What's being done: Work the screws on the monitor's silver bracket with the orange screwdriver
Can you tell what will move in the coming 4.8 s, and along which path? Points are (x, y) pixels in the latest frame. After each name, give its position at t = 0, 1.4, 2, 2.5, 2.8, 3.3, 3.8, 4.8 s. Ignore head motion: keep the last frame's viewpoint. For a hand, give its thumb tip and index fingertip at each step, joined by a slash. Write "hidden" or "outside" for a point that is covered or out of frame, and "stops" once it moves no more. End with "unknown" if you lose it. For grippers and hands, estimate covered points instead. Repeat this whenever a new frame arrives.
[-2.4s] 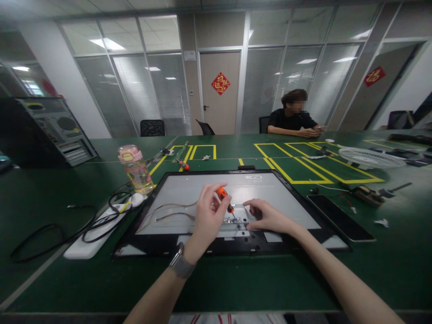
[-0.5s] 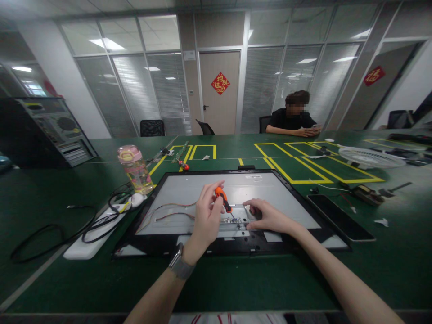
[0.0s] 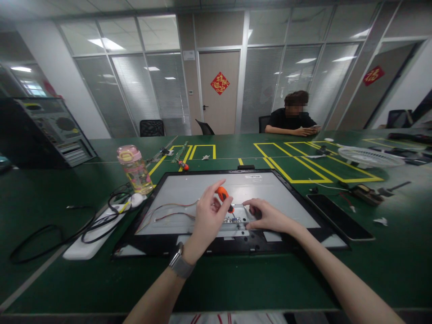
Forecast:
orange and black screwdriver: (227, 201) (224, 201) (226, 202) (197, 188) (190, 193) (198, 196) (199, 197) (207, 201)
left hand: (228, 198)/(225, 184) (222, 196)/(224, 188) (227, 196)/(224, 186) (194, 179)/(185, 171) (192, 185)/(184, 179) (199, 188)/(193, 182) (201, 190)/(194, 181) (205, 198)/(206, 186)

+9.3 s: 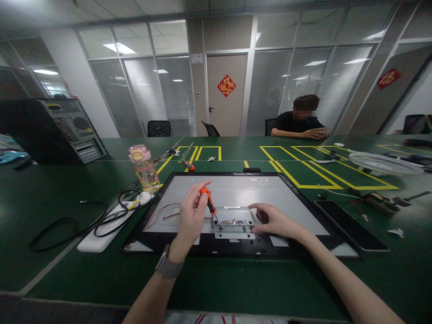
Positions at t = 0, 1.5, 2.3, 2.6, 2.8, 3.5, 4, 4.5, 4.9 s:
left hand: (206, 193)/(212, 184) (211, 194)/(213, 187) (210, 195)/(212, 186) (205, 197)/(212, 185) (216, 198)/(214, 190) (203, 193)/(211, 184) (211, 193)/(211, 183) (204, 192)/(211, 185) (203, 191)/(211, 185)

